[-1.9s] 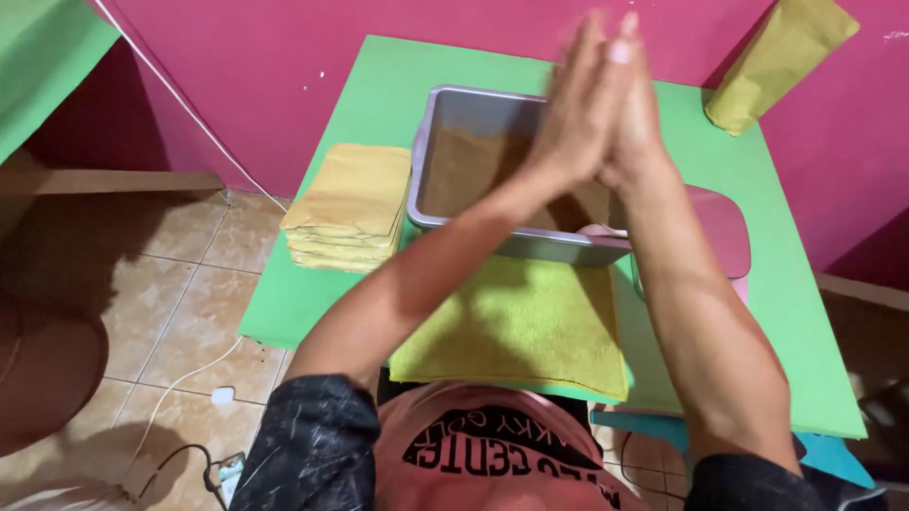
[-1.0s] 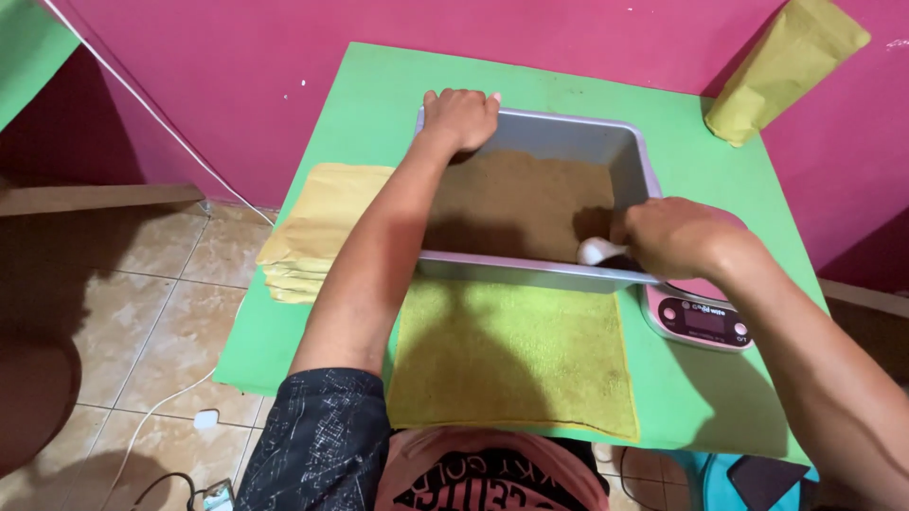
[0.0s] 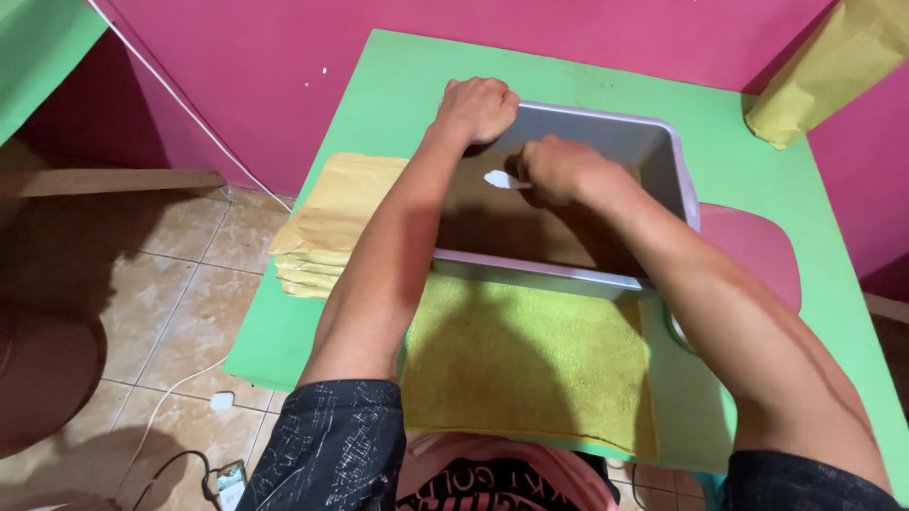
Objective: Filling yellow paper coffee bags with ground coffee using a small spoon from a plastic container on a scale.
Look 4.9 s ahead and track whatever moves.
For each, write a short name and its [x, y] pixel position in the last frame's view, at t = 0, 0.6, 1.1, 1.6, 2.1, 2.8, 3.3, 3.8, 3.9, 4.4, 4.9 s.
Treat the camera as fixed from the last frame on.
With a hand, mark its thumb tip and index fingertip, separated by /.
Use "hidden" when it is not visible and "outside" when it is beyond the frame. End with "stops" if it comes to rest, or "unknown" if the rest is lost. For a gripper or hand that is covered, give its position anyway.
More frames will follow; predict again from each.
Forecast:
small white plastic spoon: [520, 183] [500, 166] [480, 214] [481, 188] [476, 198] [472, 166] [478, 126] [466, 89] [468, 84] [472, 84] [476, 97]
left hand: [505, 93]/[496, 118] [499, 74]/[489, 87] [500, 64]/[493, 83] [503, 71]/[494, 85] [499, 74]/[494, 92] [493, 63]/[489, 85] [491, 46]/[494, 77] [453, 72]/[461, 109] [450, 76]/[456, 112] [451, 66]/[460, 116] [460, 62]/[477, 111]
right hand: [534, 185]/[529, 190] [519, 167]/[507, 172] [522, 224]/[505, 234] [516, 191]/[509, 207] [482, 186]/[485, 201] [492, 166]/[490, 164] [495, 143]/[500, 137] [466, 69]/[472, 78] [472, 63]/[478, 71] [473, 67]/[477, 74] [472, 73]/[487, 82]

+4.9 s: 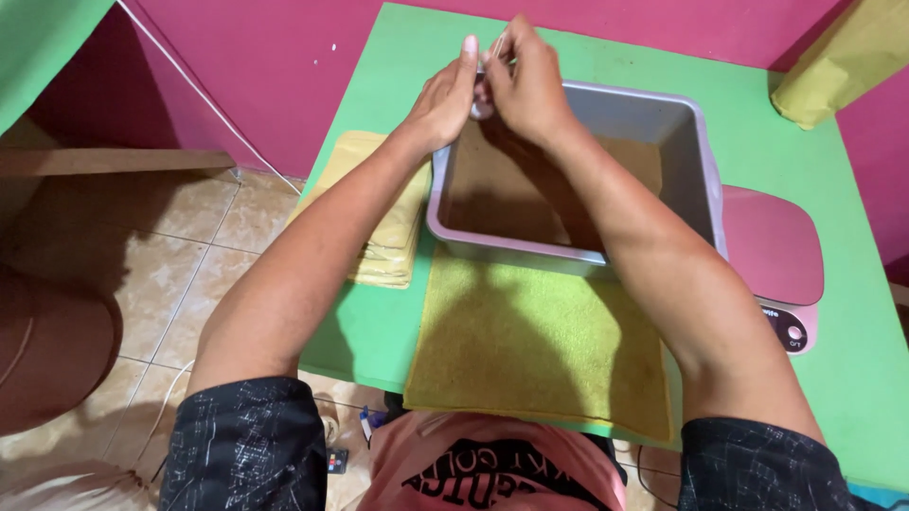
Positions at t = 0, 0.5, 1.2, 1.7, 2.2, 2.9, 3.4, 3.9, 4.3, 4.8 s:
small white plastic spoon: [489, 74] [483, 70] [491, 38] [491, 38] [480, 53] [470, 80] [475, 74] [475, 92] [471, 116] [465, 155]
left hand: [472, 36]/[488, 89] [473, 37]/[480, 96] [478, 42]/[445, 18] [487, 48]/[456, 10] [470, 93]/[488, 53] [448, 90]/[469, 88] [451, 111]/[470, 91] [449, 120]/[465, 107] [439, 145]/[461, 131] [438, 177]/[446, 173]
right hand: [484, 49]/[500, 58] [485, 55]/[489, 60] [484, 23]/[483, 43] [493, 32]/[486, 35] [489, 38]/[482, 42] [484, 73]/[486, 56] [516, 84]/[521, 94] [515, 84]/[516, 89] stops

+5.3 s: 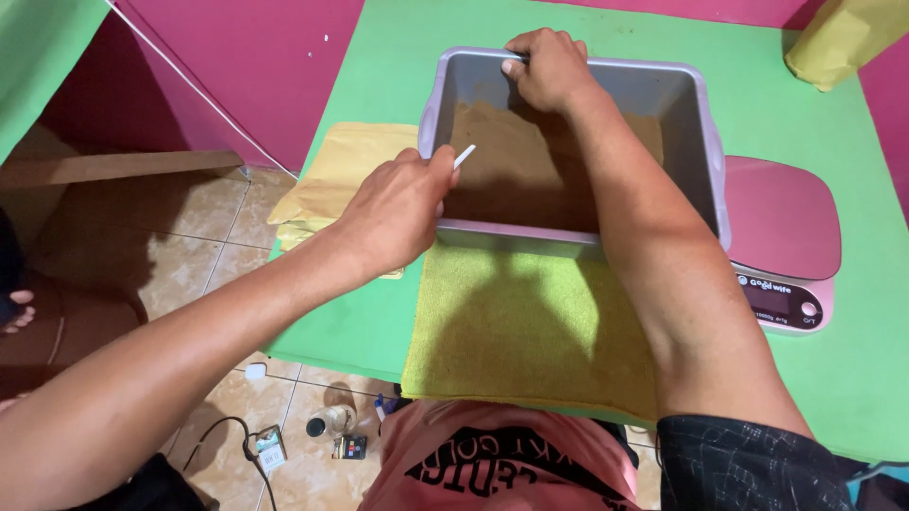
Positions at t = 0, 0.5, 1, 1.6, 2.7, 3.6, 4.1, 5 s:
small white plastic spoon: [453, 168] [458, 113] [464, 58] [449, 125] [453, 155] [478, 61] [480, 49] [494, 51]
left hand: [419, 200]/[438, 189] [434, 126]/[452, 130] [439, 105]/[460, 72] [428, 134]/[439, 135] [424, 183]/[452, 170] [459, 76]/[478, 74] [461, 65]/[478, 50] [487, 76]/[487, 18]
right hand: [509, 63]/[509, 74] [508, 64]/[511, 72] [506, 66]/[507, 75] [507, 64]/[506, 70] [506, 64]/[507, 73] [508, 66]/[512, 75] [478, 44]/[483, 30] [501, 59]/[489, 53]

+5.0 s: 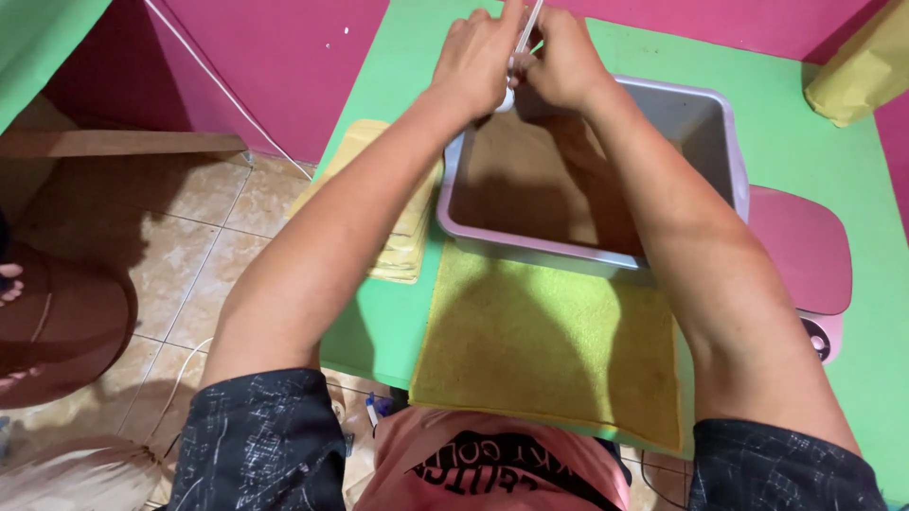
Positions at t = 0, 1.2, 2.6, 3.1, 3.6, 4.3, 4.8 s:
small white plastic spoon: [518, 51] [522, 18] [515, 35] [509, 49] [511, 55] [544, 62] [544, 60]
left hand: [508, 76]/[515, 17] [521, 17]/[525, 10] [511, 38]/[512, 53] [498, 62]/[504, 59] [498, 83]/[505, 65] [488, 76]/[506, 59] [489, 79]/[507, 59]
right hand: [526, 60]/[515, 53] [514, 47]/[502, 19] [509, 64]/[517, 64] [515, 77]/[525, 48] [509, 83]/[528, 45] [531, 91]/[556, 48] [538, 85]/[551, 57]

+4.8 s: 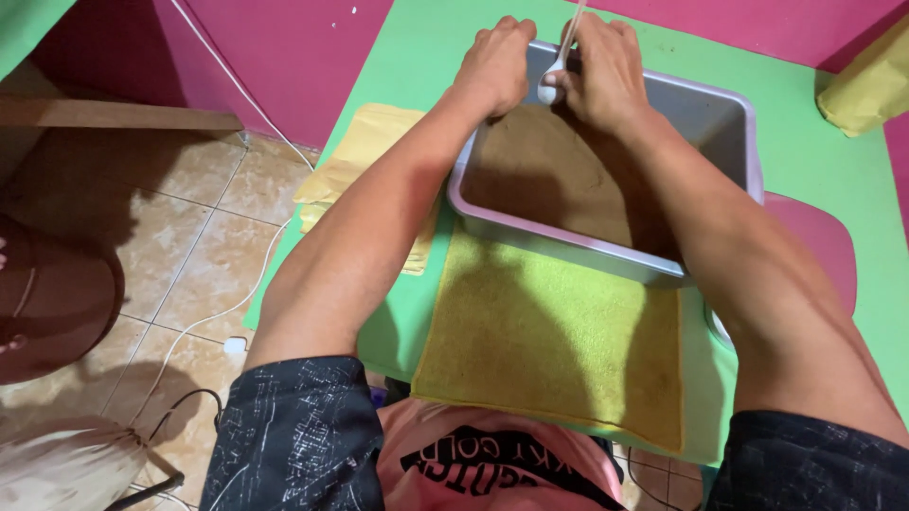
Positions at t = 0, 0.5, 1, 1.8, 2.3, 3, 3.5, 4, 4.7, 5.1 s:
small white plastic spoon: [562, 54] [560, 44] [547, 46] [571, 38] [587, 49] [649, 49] [686, 67] [707, 75] [737, 70] [733, 93]
left hand: [504, 70]/[524, 51] [503, 68]/[523, 51] [517, 68]/[525, 51] [500, 72]/[520, 54] [500, 72]/[520, 54] [497, 83]/[517, 50] [495, 74]/[516, 53] [494, 73]/[515, 52] [492, 87]/[514, 50] [491, 100]/[515, 49]
right hand: [554, 80]/[571, 51] [552, 59]/[572, 33] [538, 71]/[553, 41] [552, 53]/[573, 11] [578, 59]/[591, 29] [642, 54]/[656, 18] [692, 90]/[689, 33] [695, 103]/[705, 58] [709, 90]/[746, 66] [724, 102]/[733, 92]

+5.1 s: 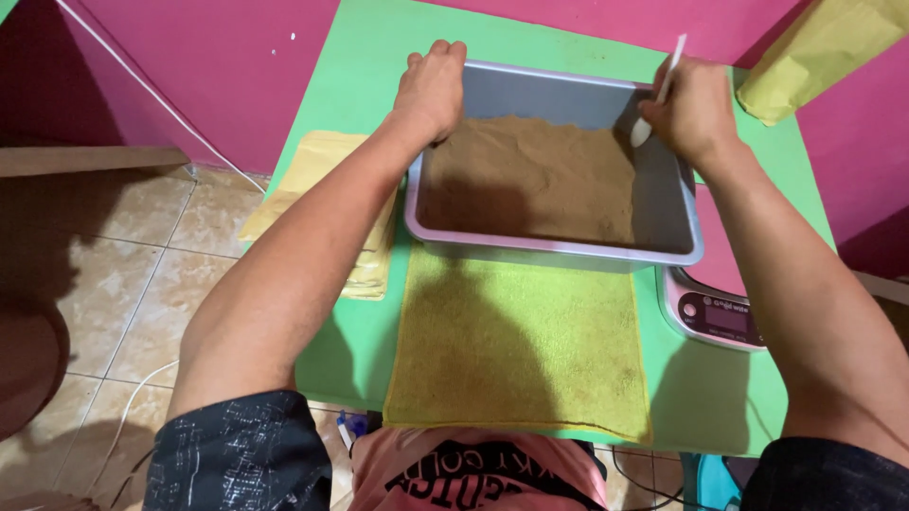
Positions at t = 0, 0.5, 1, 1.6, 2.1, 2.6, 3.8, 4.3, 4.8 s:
small white plastic spoon: [659, 99] [656, 101] [666, 126] [680, 164] [681, 158] [710, 225] [684, 106] [636, 84] [636, 106]
left hand: [436, 122]/[454, 72] [438, 117]/[456, 70] [444, 90]/[457, 66] [460, 85]/[459, 63] [455, 88]/[458, 65] [457, 85]/[458, 63] [458, 89]/[461, 66] [512, 74]/[495, 87] [510, 63]/[494, 90]
right hand: [653, 108]/[659, 98] [651, 113]/[658, 105] [660, 132]/[668, 128] [669, 174]/[684, 172] [667, 166]/[686, 167] [686, 232]/[722, 239] [655, 119]/[674, 128] [610, 102]/[618, 101] [633, 111]/[622, 109]

